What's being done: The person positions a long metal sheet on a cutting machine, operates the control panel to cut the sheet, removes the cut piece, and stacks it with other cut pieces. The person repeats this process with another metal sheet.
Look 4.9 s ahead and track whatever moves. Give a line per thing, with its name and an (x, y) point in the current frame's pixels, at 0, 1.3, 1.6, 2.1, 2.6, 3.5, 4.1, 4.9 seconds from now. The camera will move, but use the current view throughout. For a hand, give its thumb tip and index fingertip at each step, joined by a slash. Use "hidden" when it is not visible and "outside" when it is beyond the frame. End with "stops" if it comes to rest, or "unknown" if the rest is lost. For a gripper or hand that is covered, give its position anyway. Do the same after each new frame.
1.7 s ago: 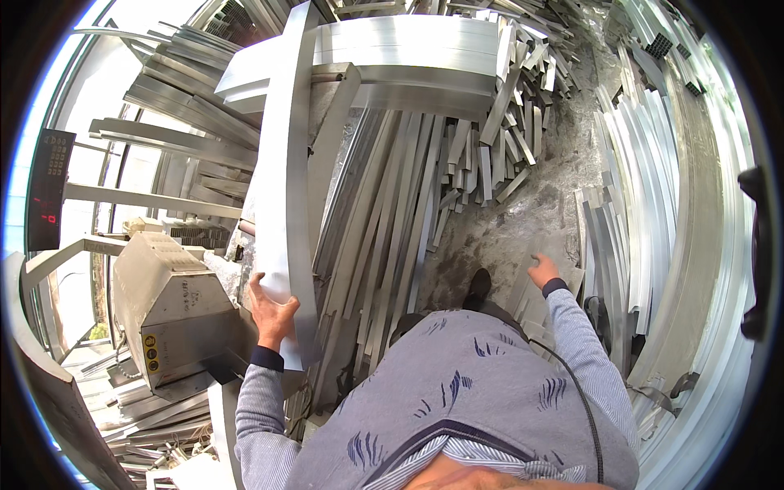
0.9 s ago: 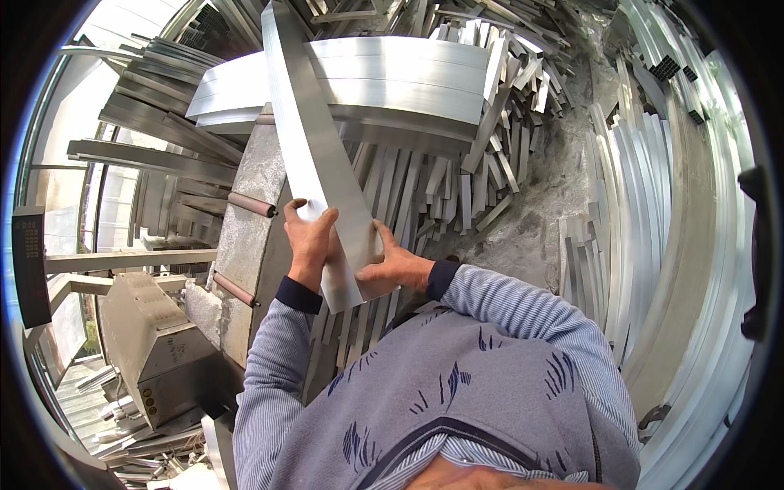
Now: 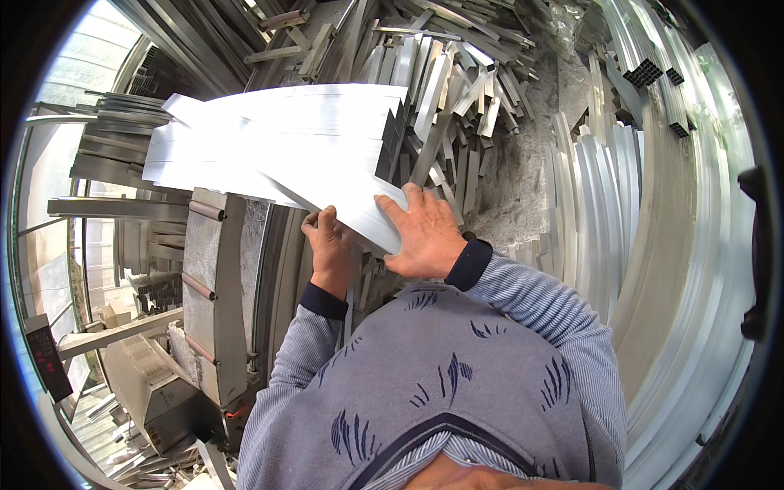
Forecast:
long rectangular aluminium profile: (294, 165) (295, 135) (317, 138) (323, 137) (333, 92) (350, 52) (299, 68) (299, 78)
left hand: (330, 208)/(324, 209) (298, 138)/(308, 155) (299, 135)/(316, 150) (299, 134)/(312, 148) (318, 92)/(326, 112) (346, 54)/(356, 63) (316, 121)/(291, 125) (316, 122)/(292, 123)
right hand: (395, 255)/(387, 197) (451, 196)/(447, 139) (454, 182)/(464, 172) (450, 178)/(456, 174) (486, 121)/(482, 121) (478, 60)/(476, 64) (393, 77)/(409, 81) (411, 97)/(410, 101)

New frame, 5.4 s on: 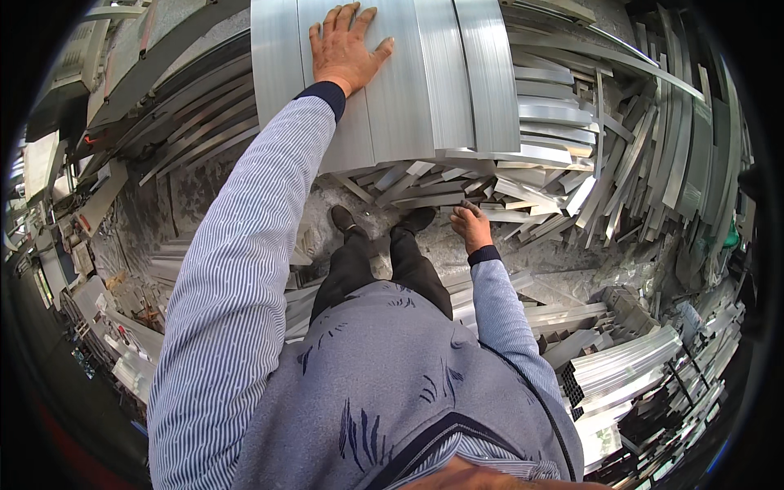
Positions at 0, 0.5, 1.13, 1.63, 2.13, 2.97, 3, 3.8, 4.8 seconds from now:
left hand: (388, 42)/(374, 10) (385, 163)/(384, 126) (234, 294)/(236, 293) (286, 293)/(293, 292) (238, 268)/(247, 268) (208, 279)/(207, 278) (203, 279)/(202, 278) (151, 278)/(155, 279) (121, 292)/(127, 292)
right hand: (460, 209)/(461, 202) (439, 273)/(446, 262) (315, 144)/(337, 97) (311, 132)/(336, 97) (324, 111)/(339, 73) (127, 194)/(126, 191) (124, 198)/(124, 195) (90, 217)/(90, 217) (63, 223)/(60, 218)

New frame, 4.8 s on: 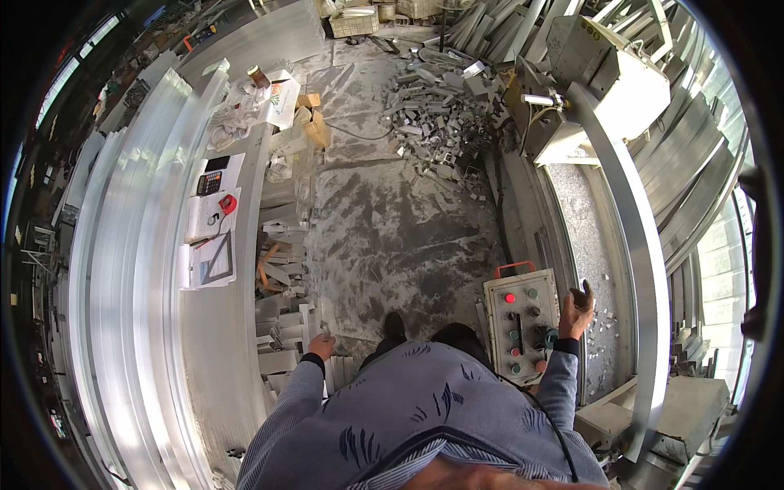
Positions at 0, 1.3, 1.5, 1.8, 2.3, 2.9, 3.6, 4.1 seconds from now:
long rectangular aluminium profile: (643, 251) (635, 230) (645, 214) (648, 160) (549, 33) outside outside outside
left hand: (336, 338)/(332, 339) (395, 207)/(388, 208) (388, 203)/(380, 205) (391, 174)/(386, 177) (334, 185)/(329, 192) (341, 166)/(341, 175) (334, 0)/outside outside
right hand: (573, 295)/(586, 283) (651, 243)/(650, 250) (661, 226)/(656, 229) (659, 166)/(654, 165) (563, 20)/(566, 19) outside outside outside

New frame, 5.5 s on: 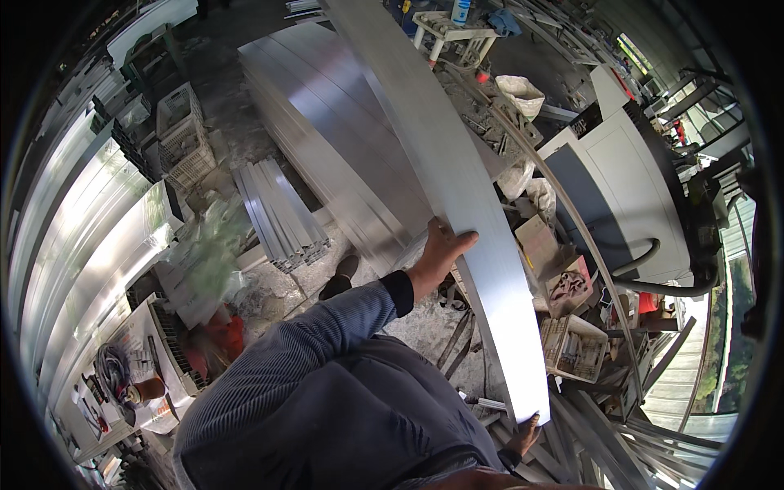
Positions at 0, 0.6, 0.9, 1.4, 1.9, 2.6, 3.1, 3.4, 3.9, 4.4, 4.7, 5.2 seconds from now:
long rectangular aluminium profile: (466, 208) (416, 102) (408, 78) (402, 74) (426, 96) (440, 99) (447, 94) (444, 92) (405, 69) (373, 51) stops
left hand: (474, 235)/(451, 217) (410, 88)/(406, 103) (397, 67)/(397, 78) (391, 62)/(393, 76) (396, 79)/(389, 88) (353, 142)/(350, 146) (374, 180)/(370, 181) (357, 192)/(352, 193) (328, 260)/(322, 260) (309, 277)/(303, 277) (260, 308)/(259, 307) (217, 374)/(219, 375)
right hand: (539, 417)/(539, 413) (552, 263)/(547, 265) (530, 205)/(524, 208) (502, 179)/(512, 185) (521, 165)/(518, 171) (515, 161)/(508, 166) (510, 163)/(500, 172) (508, 163)/(500, 170) (511, 162)/(505, 168) (518, 182)/(514, 184) (475, 191)/(476, 188) (250, 197)/(251, 193)

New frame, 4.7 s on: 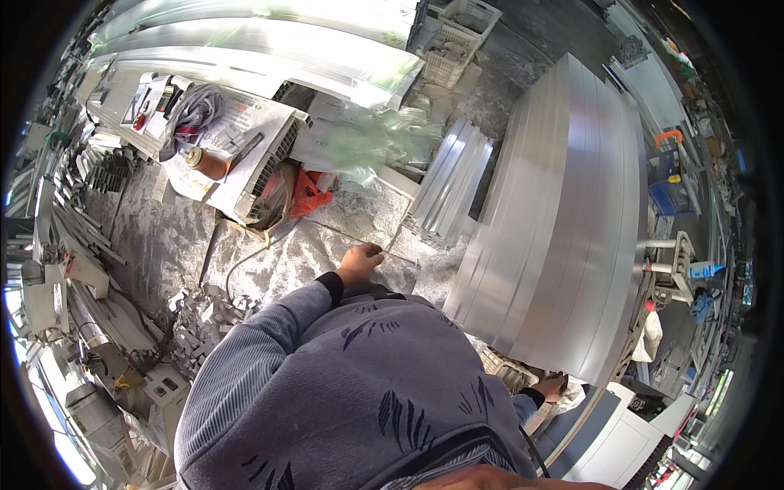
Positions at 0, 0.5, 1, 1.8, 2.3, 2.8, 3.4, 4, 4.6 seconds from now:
bundle of long aluminium profiles: hidden (285, 31) (285, 31) (291, 10) (263, 43) (257, 50) (293, 50) stops
clear greenish plastic wrap: hidden hidden hidden hidden (222, 30) (222, 30) (227, 37) (266, 12) (314, 58)
left hand: (382, 257)/(379, 251) (281, 234)/(280, 233) (268, 290)/(266, 291) (257, 220)/(255, 222) (257, 238)/(255, 242) (239, 87)/(237, 86) (207, 52)/(206, 66) (274, 21)/(282, 22) (313, 45)/(339, 68)
right hand: (564, 374)/(566, 372) (481, 190)/(483, 186) (382, 102)/(383, 110) (417, 20)/(413, 22) (383, 48)/(394, 42) (323, 42)/(333, 32) (323, 43)/(332, 31) (324, 45)/(333, 34) (318, 44)/(324, 31)

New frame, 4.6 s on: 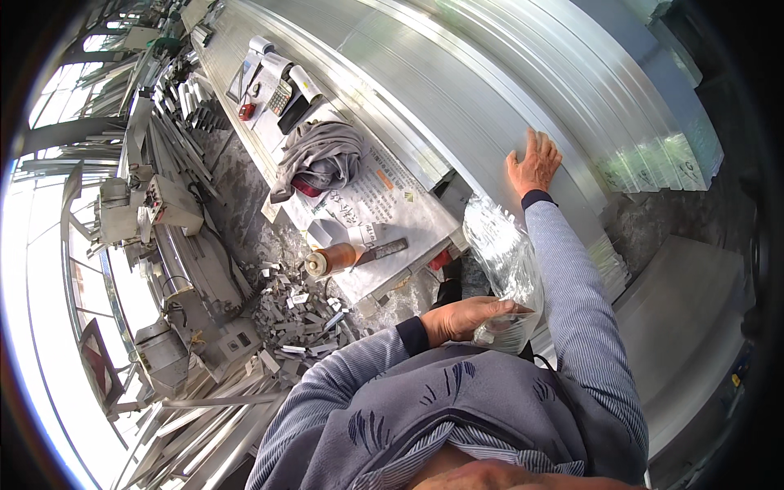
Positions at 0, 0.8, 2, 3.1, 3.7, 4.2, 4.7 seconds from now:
clear greenish plastic wrap: (505, 263) (550, 317) (626, 199) hidden hidden hidden hidden
long flat knife blade: (375, 255) (375, 255) (375, 255) (359, 261) (355, 266) stops
left hand: (510, 302)/(525, 316) (509, 288)/(525, 286) (449, 337)/(445, 319) (401, 261)/(397, 242) (398, 257)/(399, 249) (402, 263)/(402, 258) (409, 271)/(409, 265)
right hand: (517, 153)/(533, 133) (550, 360)/(545, 353) (655, 229)/(655, 226) unknown

